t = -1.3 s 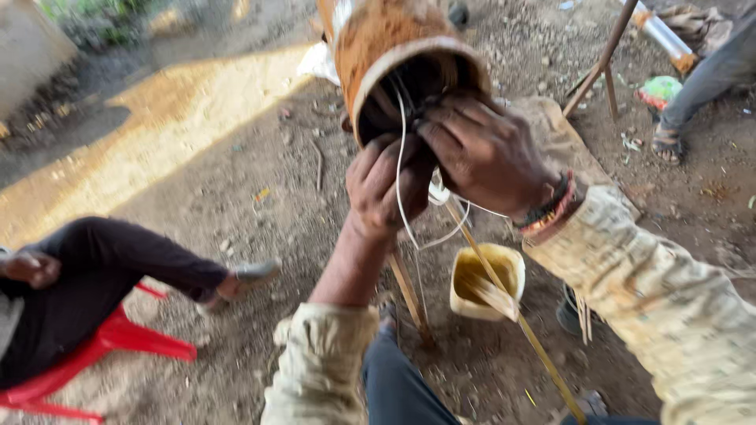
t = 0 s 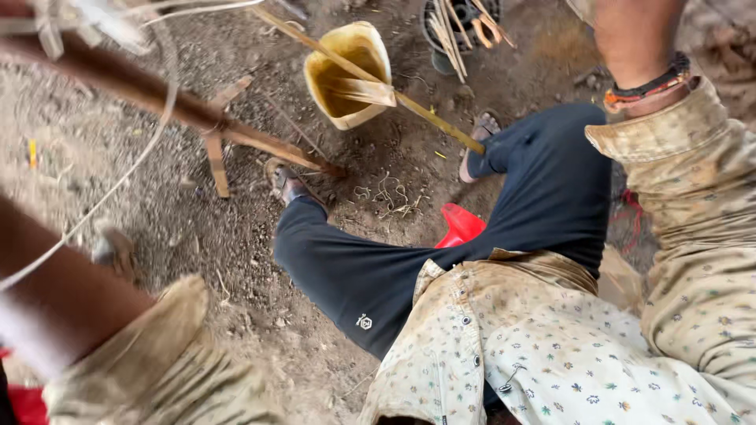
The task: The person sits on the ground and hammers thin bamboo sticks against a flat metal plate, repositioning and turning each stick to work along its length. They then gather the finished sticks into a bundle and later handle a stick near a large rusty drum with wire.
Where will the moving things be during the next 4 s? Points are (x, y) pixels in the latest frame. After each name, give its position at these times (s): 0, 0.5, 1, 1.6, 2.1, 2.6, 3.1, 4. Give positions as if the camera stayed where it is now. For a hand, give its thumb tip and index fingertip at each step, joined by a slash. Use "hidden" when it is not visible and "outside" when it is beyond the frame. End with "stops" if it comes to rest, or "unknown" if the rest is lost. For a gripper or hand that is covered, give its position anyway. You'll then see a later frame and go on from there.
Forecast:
metal rod tool with white-wrapped end: hidden (620, 243) (620, 243) (627, 227) (585, 190) (672, 51) (527, 41) hidden
right hand: (598, 6)/outside outside outside (593, 265)/(583, 256) (557, 227)/(563, 228) (626, 69)/(629, 69) (437, 40)/(463, 31) outside

